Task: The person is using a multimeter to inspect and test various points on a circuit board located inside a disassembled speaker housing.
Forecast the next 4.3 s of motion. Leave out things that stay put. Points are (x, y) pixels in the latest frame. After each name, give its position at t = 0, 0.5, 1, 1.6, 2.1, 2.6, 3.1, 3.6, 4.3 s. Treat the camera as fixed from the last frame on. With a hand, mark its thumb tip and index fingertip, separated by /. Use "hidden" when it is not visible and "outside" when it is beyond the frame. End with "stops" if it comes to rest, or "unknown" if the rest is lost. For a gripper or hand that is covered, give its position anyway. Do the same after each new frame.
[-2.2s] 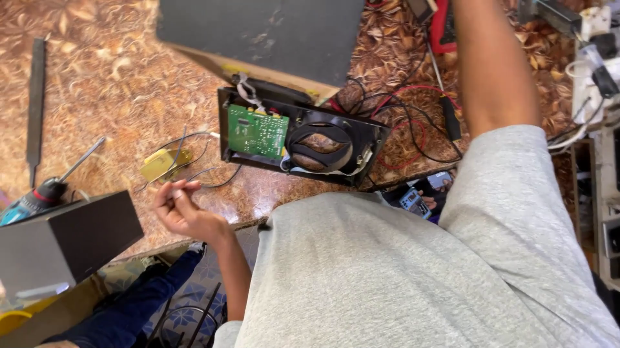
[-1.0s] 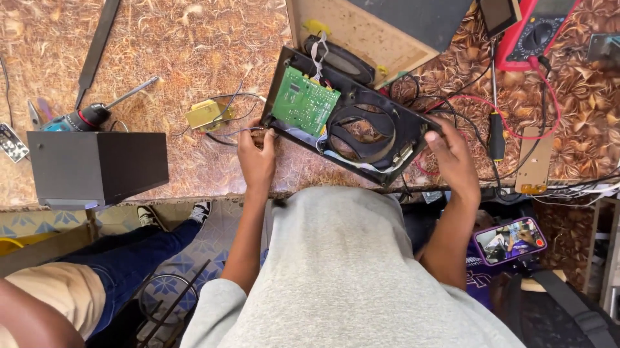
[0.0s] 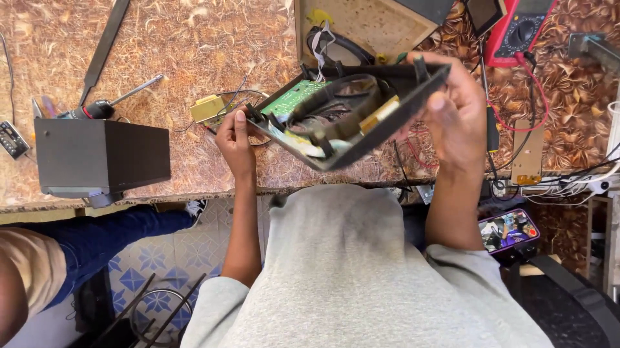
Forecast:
black speaker front panel with green circuit board: (341, 108) (294, 57) (277, 59) (273, 57) (271, 54) (276, 60) (331, 122) (324, 108) (326, 104)
left hand: (240, 114)/(249, 110) (233, 111)/(251, 120) (234, 111)/(252, 124) (231, 111)/(247, 117) (233, 112)/(249, 120) (235, 113)/(253, 125) (232, 118)/(230, 106) (240, 117)/(236, 104) (245, 110)/(238, 93)
right hand: (431, 99)/(414, 62) (387, 17)/(381, 52) (387, 3)/(376, 59) (384, 12)/(379, 59) unknown

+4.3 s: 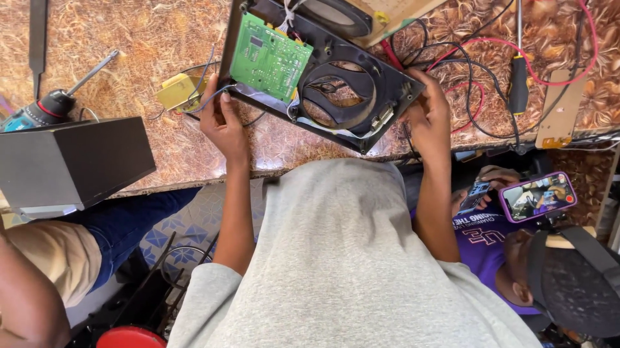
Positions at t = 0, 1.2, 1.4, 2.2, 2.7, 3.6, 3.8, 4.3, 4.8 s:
red multimeter probe: (391, 55) (391, 55) (391, 55) (534, 66) (602, 137) (464, 197) (453, 176) (400, 169) (399, 130)
black multimeter probe: hidden hidden hidden hidden hidden (389, 200) (383, 209) (351, 197) (343, 167)
left hand: (222, 94)/(210, 76) (249, 107)/(226, 85) (247, 110)/(230, 89) (252, 123)/(253, 115) (419, 216)/(450, 182) (426, 297)/(418, 298) (418, 309)/(414, 301) (344, 174)/(362, 148) (321, 159)/(330, 144)
right hand: (413, 105)/(412, 76) (504, 125)/(503, 114) (483, 112)/(480, 107) (518, 93)/(509, 97) (529, 176)/(532, 163) (407, 208)/(394, 194) (397, 194)/(387, 192) (359, 194)/(353, 195) (359, 164)/(371, 114)

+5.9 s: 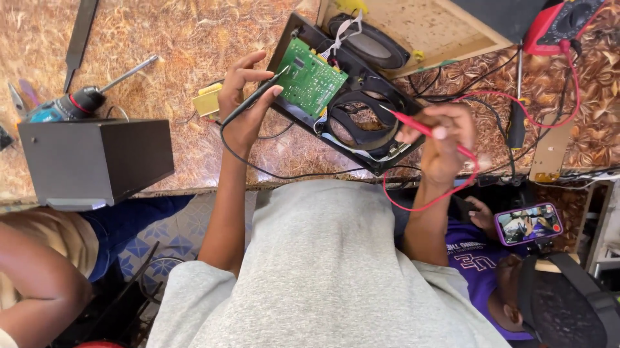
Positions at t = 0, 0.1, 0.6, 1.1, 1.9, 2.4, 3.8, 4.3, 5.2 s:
red multimeter probe: (426, 130) (416, 116) (417, 102) (425, 102) (382, 109) (378, 91) stops
black multimeter probe: (252, 99) (253, 94) (256, 91) (225, 94) (268, 94) (282, 90) (292, 96) stops
left hand: (280, 84)/(271, 76) (280, 82)/(273, 74) (282, 82)/(276, 74) (250, 78)/(243, 69) (298, 87)/(292, 78) (314, 81)/(311, 73) (323, 85)/(324, 79) (323, 87)/(325, 82) (326, 87)/(326, 84)
right hand: (435, 126)/(433, 114) (419, 124)/(420, 109) (409, 100)/(407, 95) (419, 98)/(419, 96) (369, 100)/(376, 97) (363, 86)/(369, 81) (363, 78)/(366, 80) stops

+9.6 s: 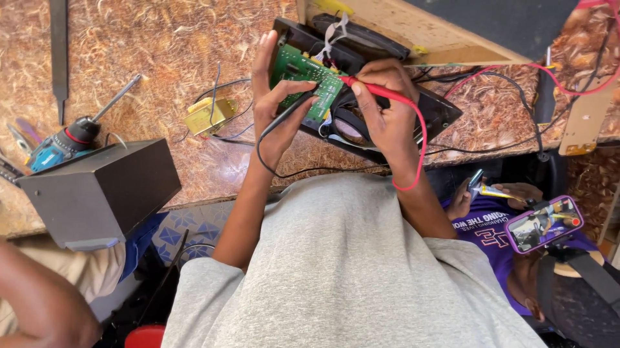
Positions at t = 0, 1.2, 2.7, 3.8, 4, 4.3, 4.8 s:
red multimeter probe: (378, 90) (377, 89) (377, 90) (366, 92) stops
left hand: (318, 94)/(319, 88) (318, 95)/(318, 87) (318, 94)/(318, 86) (307, 91)/(305, 88) stops
right hand: (356, 82)/(361, 81) (357, 83)/(361, 80) (358, 84)/(362, 81) (342, 87)/(349, 78) stops

